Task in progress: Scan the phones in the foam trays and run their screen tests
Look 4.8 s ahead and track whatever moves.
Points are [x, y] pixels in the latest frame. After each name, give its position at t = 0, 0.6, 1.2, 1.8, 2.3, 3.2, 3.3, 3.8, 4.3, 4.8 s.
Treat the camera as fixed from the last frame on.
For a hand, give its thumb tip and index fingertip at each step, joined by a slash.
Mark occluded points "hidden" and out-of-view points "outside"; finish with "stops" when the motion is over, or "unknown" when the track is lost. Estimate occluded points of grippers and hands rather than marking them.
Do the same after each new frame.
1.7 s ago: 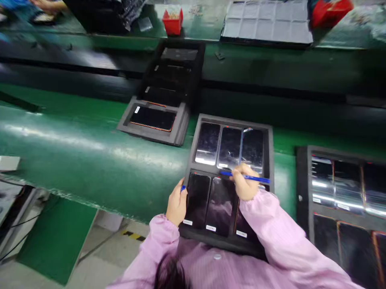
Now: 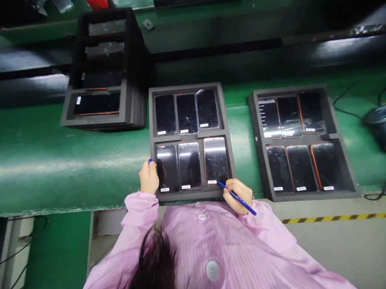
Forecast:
blue pen: [237, 198] [212, 201] [197, 204] [194, 194] [315, 194] [305, 161] [247, 159] [254, 163] [245, 167] [241, 158]
blue pen cap: [150, 161] [152, 160] [153, 162] [151, 164] [244, 181] hidden hidden hidden hidden hidden
handheld barcode scanner: [379, 127] [379, 127] [379, 127] [379, 127] [379, 127] [379, 127] [379, 127] [384, 117] [377, 121] outside
left hand: [151, 163]/[155, 166] [153, 163]/[157, 163] [153, 164]/[158, 162] [151, 167]/[154, 162] [254, 185]/[244, 183] [317, 173]/[296, 166] [258, 171]/[246, 165] [267, 174]/[259, 172] [255, 174]/[244, 166] [248, 165]/[237, 158]
right hand: [227, 189]/[228, 196] [203, 197]/[202, 201] [188, 199]/[189, 206] [184, 194]/[185, 196] [317, 180]/[296, 190] outside outside [367, 129]/[382, 122] [368, 126]/[375, 119] outside

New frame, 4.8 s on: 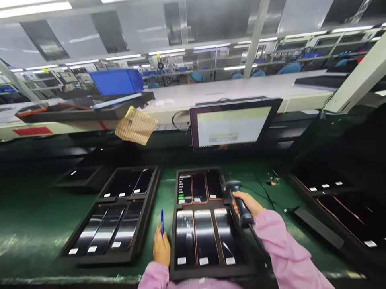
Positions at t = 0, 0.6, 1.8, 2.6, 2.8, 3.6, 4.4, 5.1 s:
handheld barcode scanner: [239, 203] [233, 205] [245, 193] hidden hidden [238, 193] [242, 197] [245, 201]
right hand: [232, 192]/[235, 195] [226, 195]/[226, 198] [236, 192]/[249, 181] [227, 162]/[230, 155] [243, 184]/[253, 179] [231, 189]/[234, 190] [217, 147]/[216, 133] [242, 207]/[249, 199]

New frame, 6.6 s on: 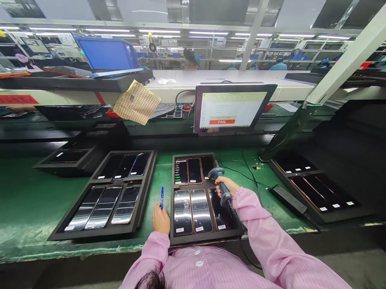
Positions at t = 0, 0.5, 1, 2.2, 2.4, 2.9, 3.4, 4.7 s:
handheld barcode scanner: [222, 187] [221, 183] [223, 182] [204, 185] [205, 185] [205, 186] [192, 189] [192, 191]
right hand: [213, 177]/[210, 181] [214, 174]/[211, 179] [216, 178]/[217, 179] [198, 176]/[195, 182] [198, 177]/[195, 181] [197, 178]/[195, 184] [186, 186]/[186, 186] [184, 180]/[183, 188]

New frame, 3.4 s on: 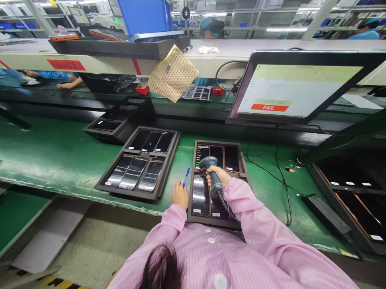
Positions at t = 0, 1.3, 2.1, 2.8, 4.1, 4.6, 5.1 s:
handheld barcode scanner: [213, 176] [213, 177] [213, 176] [214, 172] [281, 254] [280, 258] [276, 256]
right hand: [207, 171]/[208, 172] [206, 165]/[204, 172] [206, 171]/[208, 171] [207, 164]/[204, 169] [271, 239]/[266, 237] [270, 243]/[263, 240] [266, 240]/[263, 241]

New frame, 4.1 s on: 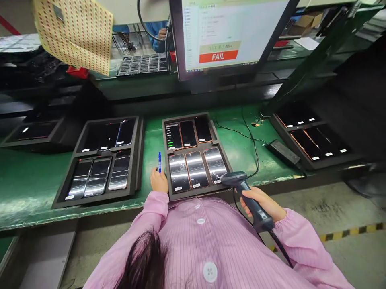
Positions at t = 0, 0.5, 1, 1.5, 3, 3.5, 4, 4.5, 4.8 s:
blue pen: [160, 163] [160, 163] [159, 163] [161, 162] [156, 166] [160, 168] [150, 181] [158, 183] [160, 184]
handheld barcode scanner: [249, 199] [248, 202] [246, 202] [243, 199] [222, 205] [214, 213] [203, 214] [200, 214] [195, 214]
left hand: [161, 172]/[161, 171] [161, 172]/[162, 172] [160, 172]/[162, 173] [162, 172]/[163, 173] [157, 175]/[160, 174] [160, 174]/[160, 171] [158, 185]/[156, 187] [163, 183]/[159, 190] [164, 183]/[161, 191]
right hand: [240, 191]/[238, 190] [239, 194]/[235, 193] [236, 193]/[236, 193] [235, 193]/[235, 193] [212, 195]/[214, 196] [205, 203]/[207, 200] [193, 205]/[198, 203] [193, 201]/[192, 207] [187, 201]/[187, 206]

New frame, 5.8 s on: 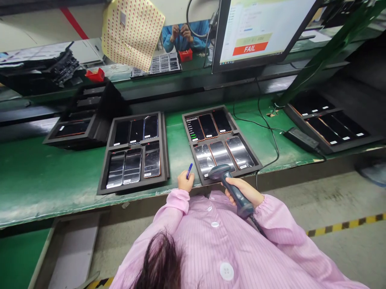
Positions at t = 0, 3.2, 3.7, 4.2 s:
blue pen: [189, 172] [173, 158] hidden hidden
handheld barcode scanner: [233, 189] [261, 140] [261, 140] [260, 135]
left hand: [192, 174]/[188, 180] [184, 154]/[185, 166] unknown
right hand: [224, 178]/[223, 184] [322, 81]/[320, 79] unknown

